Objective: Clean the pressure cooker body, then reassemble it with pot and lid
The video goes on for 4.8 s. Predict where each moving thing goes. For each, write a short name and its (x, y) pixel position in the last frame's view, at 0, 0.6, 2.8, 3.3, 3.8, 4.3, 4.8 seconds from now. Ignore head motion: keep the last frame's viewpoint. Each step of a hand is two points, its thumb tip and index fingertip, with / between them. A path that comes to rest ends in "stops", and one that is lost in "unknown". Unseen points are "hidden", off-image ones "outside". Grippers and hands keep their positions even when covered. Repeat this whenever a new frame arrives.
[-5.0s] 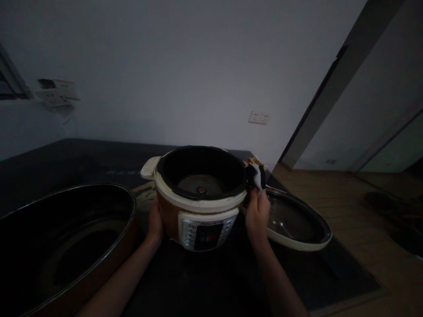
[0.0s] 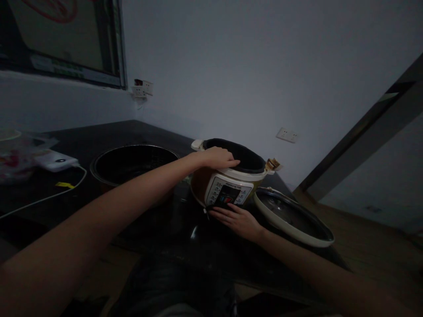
black and white cleaning cloth: (213, 212) (223, 185) (258, 181) (240, 212) (244, 208) (246, 182) (215, 184)
right hand: (229, 220)/(214, 215) (223, 197)/(212, 182) (248, 183)/(267, 177) (236, 210)/(234, 199) (236, 205)/(241, 200) (225, 185)/(246, 173) (201, 194)/(205, 177)

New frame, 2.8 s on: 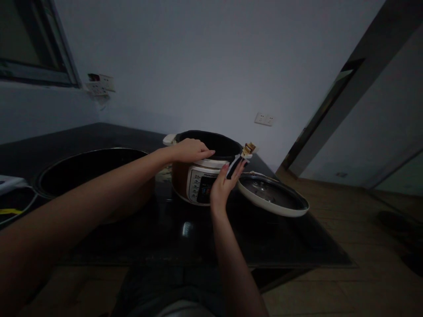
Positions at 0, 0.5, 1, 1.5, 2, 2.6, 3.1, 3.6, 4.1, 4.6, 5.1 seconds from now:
black and white cleaning cloth: (235, 166) (224, 201) (227, 196) (222, 169) (192, 178) (213, 186) (195, 192) (219, 197) (182, 196) (219, 201) (192, 195)
right hand: (225, 170)/(243, 161) (219, 199)/(217, 189) (217, 194)/(223, 189) (201, 176)/(220, 161) (179, 190)/(180, 172) (208, 199)/(200, 187) (198, 208)/(181, 202) (223, 211)/(207, 210) (189, 212)/(177, 206) (230, 211)/(214, 212) (202, 211)/(187, 206)

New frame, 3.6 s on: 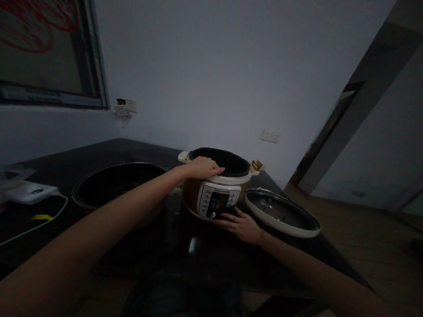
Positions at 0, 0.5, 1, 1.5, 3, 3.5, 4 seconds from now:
black and white cleaning cloth: (228, 213) (192, 210) (227, 217) (202, 210) (232, 189) (241, 187) (236, 184)
left hand: (224, 169)/(213, 177) (224, 169)/(213, 177) (224, 170)/(213, 177) (224, 169)/(213, 176) (233, 171)/(222, 175) (228, 172)/(217, 177) (224, 170)/(213, 175)
right hand: (231, 227)/(216, 225) (199, 226)/(187, 220) (239, 228)/(222, 228) (211, 226)/(197, 220) (222, 195)/(233, 183) (246, 183)/(246, 175) (238, 182)/(241, 176)

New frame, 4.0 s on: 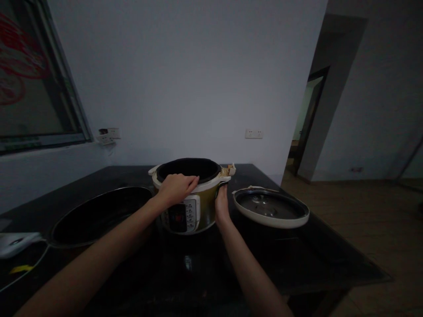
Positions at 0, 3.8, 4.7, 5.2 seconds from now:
gold and white pressure cooker body: (188, 196) (187, 196) (197, 195) (197, 193)
black and white cleaning cloth: (219, 189) (222, 196) (211, 203) (203, 208)
left hand: (198, 179)/(192, 186) (212, 177)/(206, 182) (194, 179)/(193, 183) (207, 180)/(201, 185)
right hand: (219, 188)/(223, 180) (222, 198)/(223, 191) unknown

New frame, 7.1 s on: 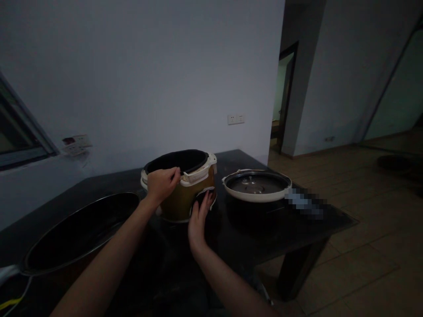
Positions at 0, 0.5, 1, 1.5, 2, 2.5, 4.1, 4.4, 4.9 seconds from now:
gold and white pressure cooker body: (180, 187) (179, 186) (179, 187) (178, 187) (178, 188) (180, 189) (184, 185) (184, 187) (169, 193)
black and white cleaning cloth: (204, 197) (204, 195) (205, 192) (209, 182) (212, 173) (216, 165) (214, 170) (217, 175) (226, 183)
left hand: (179, 170)/(175, 178) (178, 170)/(175, 179) (179, 170)/(176, 178) (178, 170)/(176, 178) (178, 169)/(177, 177) (156, 182)/(163, 167) (188, 187)/(177, 177) (199, 184)/(186, 177) (207, 185)/(198, 175)

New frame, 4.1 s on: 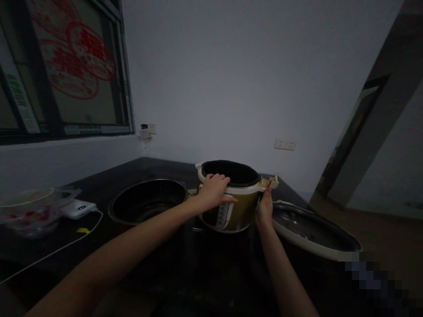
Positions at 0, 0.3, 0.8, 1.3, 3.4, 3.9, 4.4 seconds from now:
gold and white pressure cooker body: (231, 197) (230, 199) (222, 200) (226, 202) (224, 205) stops
black and white cleaning cloth: (262, 194) (265, 200) (278, 214) (230, 213) hidden (214, 232) (195, 213)
left hand: (238, 202)/(228, 187) (252, 203)/(238, 191) (264, 209)/(255, 195) (249, 229)/(227, 195) (189, 199)/(194, 193) (220, 236)/(208, 222) (198, 222)/(191, 212)
right hand: (269, 189)/(265, 184) (271, 188)/(265, 184) (276, 214)/(281, 207) (227, 245)/(227, 217) (222, 187)/(229, 196) stops

